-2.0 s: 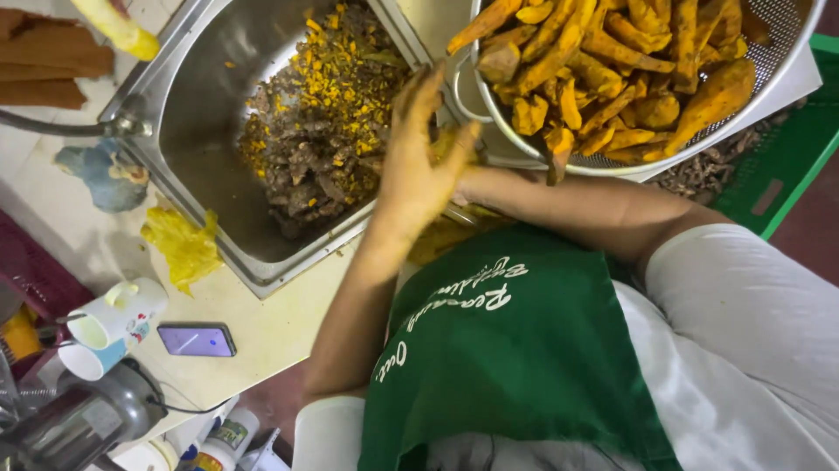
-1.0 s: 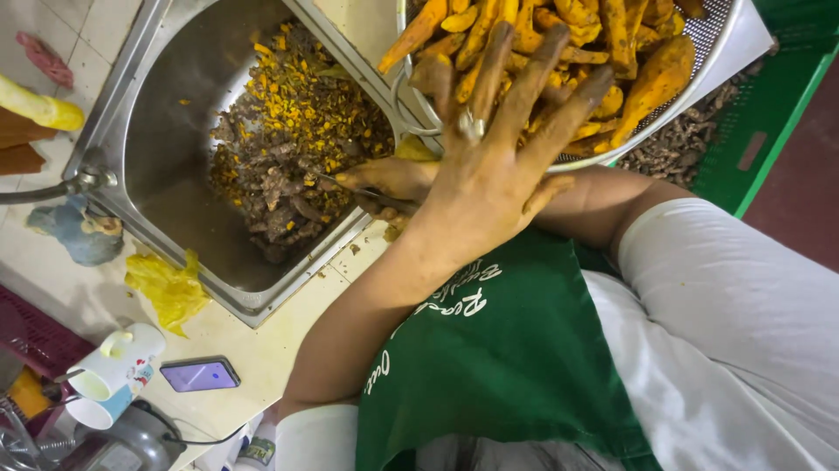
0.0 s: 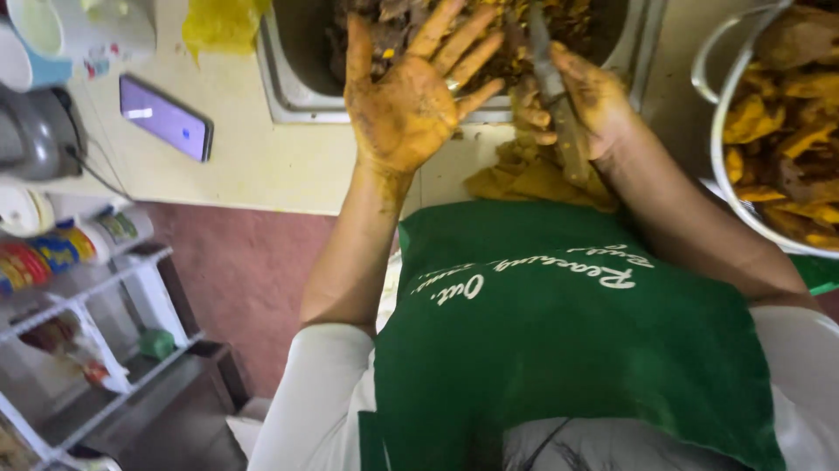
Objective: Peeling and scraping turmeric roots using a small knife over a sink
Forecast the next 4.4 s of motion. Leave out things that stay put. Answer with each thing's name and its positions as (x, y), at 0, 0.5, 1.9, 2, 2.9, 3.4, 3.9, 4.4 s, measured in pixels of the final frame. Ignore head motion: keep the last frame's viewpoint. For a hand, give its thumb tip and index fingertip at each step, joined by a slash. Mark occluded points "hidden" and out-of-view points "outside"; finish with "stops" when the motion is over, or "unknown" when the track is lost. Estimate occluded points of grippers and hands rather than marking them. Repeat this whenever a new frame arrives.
small knife: (552, 89) (548, 93) hidden hidden (508, 62) (498, 56) (492, 57) (407, 13)
left hand: (355, 21)/outside (334, 62)/(430, 33) (377, 32)/(411, 39) (396, 38)/(438, 46) (275, 101)/(308, 69) (272, 67)/(292, 78) (394, 60)/(413, 52) outside
right hand: (556, 54)/(528, 70) (551, 38)/(550, 43) unknown

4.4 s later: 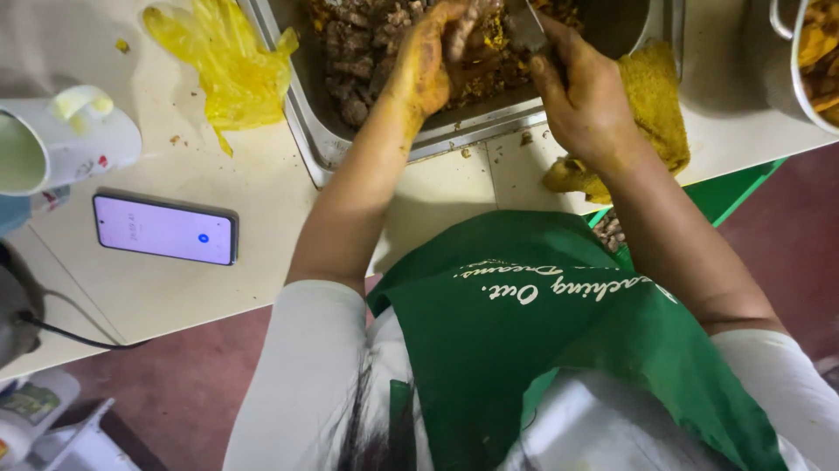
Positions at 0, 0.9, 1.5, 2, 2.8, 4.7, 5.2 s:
small knife: (527, 29) (502, 55) (509, 34) (497, 32) hidden (511, 66) (529, 52)
turmeric root: (461, 31) (476, 72) (465, 64) (466, 45) (498, 26) (500, 17) (503, 14)
left hand: (469, 10)/(471, 19) (475, 32)/(480, 70) (461, 31)/(468, 16) outside outside outside unknown
right hand: (538, 61)/(536, 15) (472, 102)/(500, 67) (507, 67)/(508, 31) (504, 67)/(512, 52) (535, 54)/(558, 23) (533, 89)/(540, 67) (556, 83)/(562, 39)

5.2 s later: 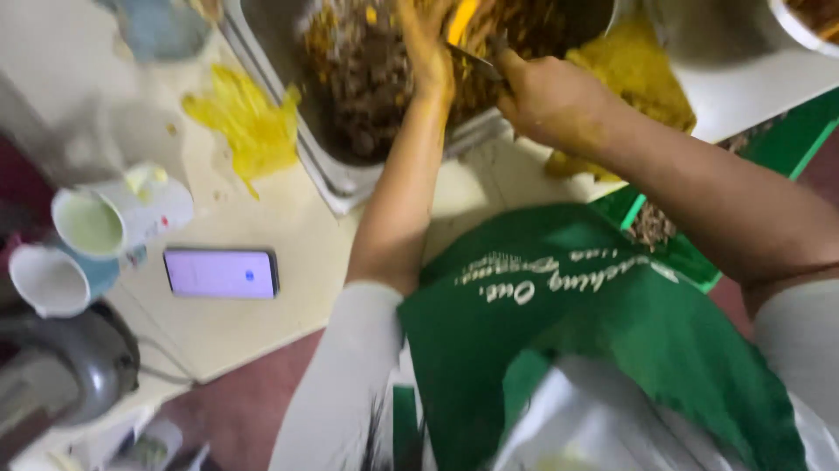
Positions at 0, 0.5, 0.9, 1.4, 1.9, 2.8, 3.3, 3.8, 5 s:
small knife: (480, 63) (499, 21) (485, 25) (463, 51) hidden hidden hidden (499, 22) (486, 19)
turmeric root: (459, 36) (459, 33) (459, 30) (460, 21) (454, 23) (450, 24) (443, 16) (477, 33) (446, 36)
right hand: (510, 83)/(509, 43) (477, 23)/(496, 22) (466, 37)/(475, 30) (478, 63)/(493, 69) (487, 65)/(500, 69) (490, 49)/(502, 48) (493, 62)/(506, 72) (476, 38)/(486, 36) (488, 33)/(495, 32)

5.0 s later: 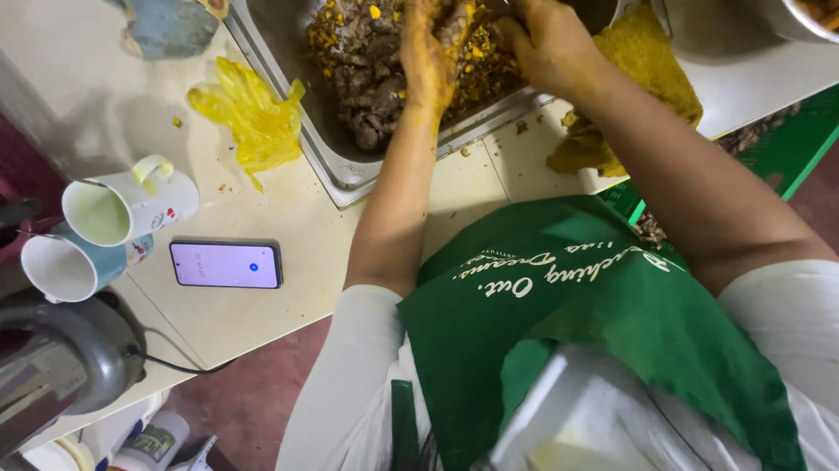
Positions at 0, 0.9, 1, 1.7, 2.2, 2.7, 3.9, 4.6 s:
small knife: (498, 8) (469, 30) (452, 30) (465, 25) (489, 25) (481, 24) (512, 24) hidden
turmeric root: (458, 26) (451, 27) (445, 37) (451, 42) (474, 50) (463, 48) (476, 49) (461, 43)
left hand: outside (419, 7)/(436, 5) (403, 10)/(431, 22) (416, 20)/outside (455, 16)/outside (443, 12)/outside (468, 35)/(411, 0) (400, 15)/outside
right hand: (500, 22)/(508, 21) (447, 55)/(496, 54) (442, 57)/(491, 63) (458, 60)/(497, 47) (474, 70)/(519, 70) (468, 69)/(511, 63) (536, 87)/(532, 76) (513, 20)/(538, 13)

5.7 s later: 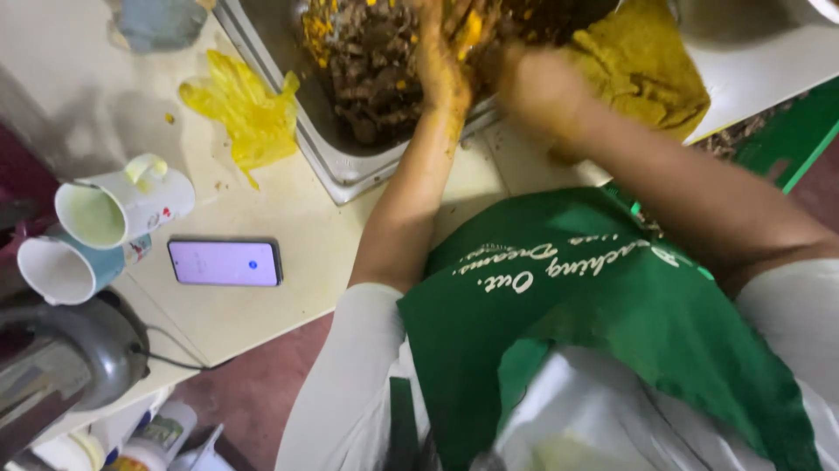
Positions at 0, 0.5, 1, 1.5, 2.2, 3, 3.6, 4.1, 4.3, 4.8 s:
small knife: hidden hidden outside outside (466, 4) (484, 38) (484, 17) (483, 11) (480, 6) outside
turmeric root: (469, 31) (467, 26) (499, 15) (484, 27) (454, 42) (438, 49) (464, 56) (484, 46) (491, 34) (500, 26)
left hand: (423, 4)/outside (394, 12)/outside (526, 27)/(512, 5) (480, 27)/(496, 35) (435, 14)/(448, 17) (424, 18)/(433, 14) (452, 40)/(450, 31) (470, 22)/(459, 40) (478, 14)/(465, 33) (487, 10)/(478, 29)
right hand: (498, 68)/(515, 71) (506, 52)/(518, 60) (499, 7)/outside outside (487, 19)/(505, 11) (499, 44)/(517, 55) (502, 29)/outside (509, 17)/outside (512, 16)/outside (514, 5)/outside

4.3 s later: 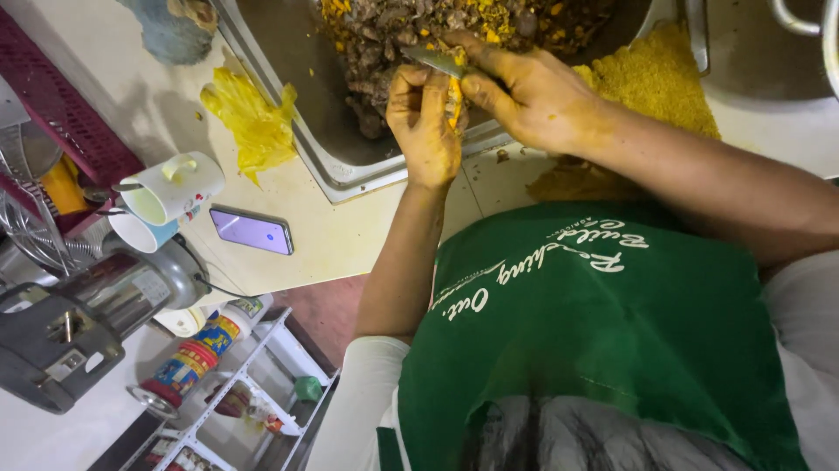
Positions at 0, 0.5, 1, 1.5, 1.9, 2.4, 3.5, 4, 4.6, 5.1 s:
small knife: (443, 63) (448, 46) (452, 69) (447, 68) (471, 35) (440, 65) (454, 75) (464, 94) (469, 81) (473, 71)
turmeric root: (455, 92) (462, 87) (452, 100) (456, 91) (454, 82) (460, 94) (467, 102) (461, 96) (481, 96) (484, 110)
left hand: (440, 72)/(427, 89) (446, 71)/(438, 88) (445, 74)/(452, 73) (447, 71)/(459, 64) (444, 66)/(459, 59) (445, 78)/(452, 92) (450, 79)/(455, 74) (453, 78)/(468, 75) (467, 80)/(500, 85) (480, 92)/(494, 104)
right hand: (470, 82)/(454, 30) (477, 67)/(464, 42) (471, 90)/(468, 18) (469, 84)/(470, 30) (478, 50)/(484, 6) (460, 83)/(476, 38) (476, 98)/(465, 34) (479, 99)/(471, 29) (503, 40)/(482, 36) (500, 87)/(480, 47)

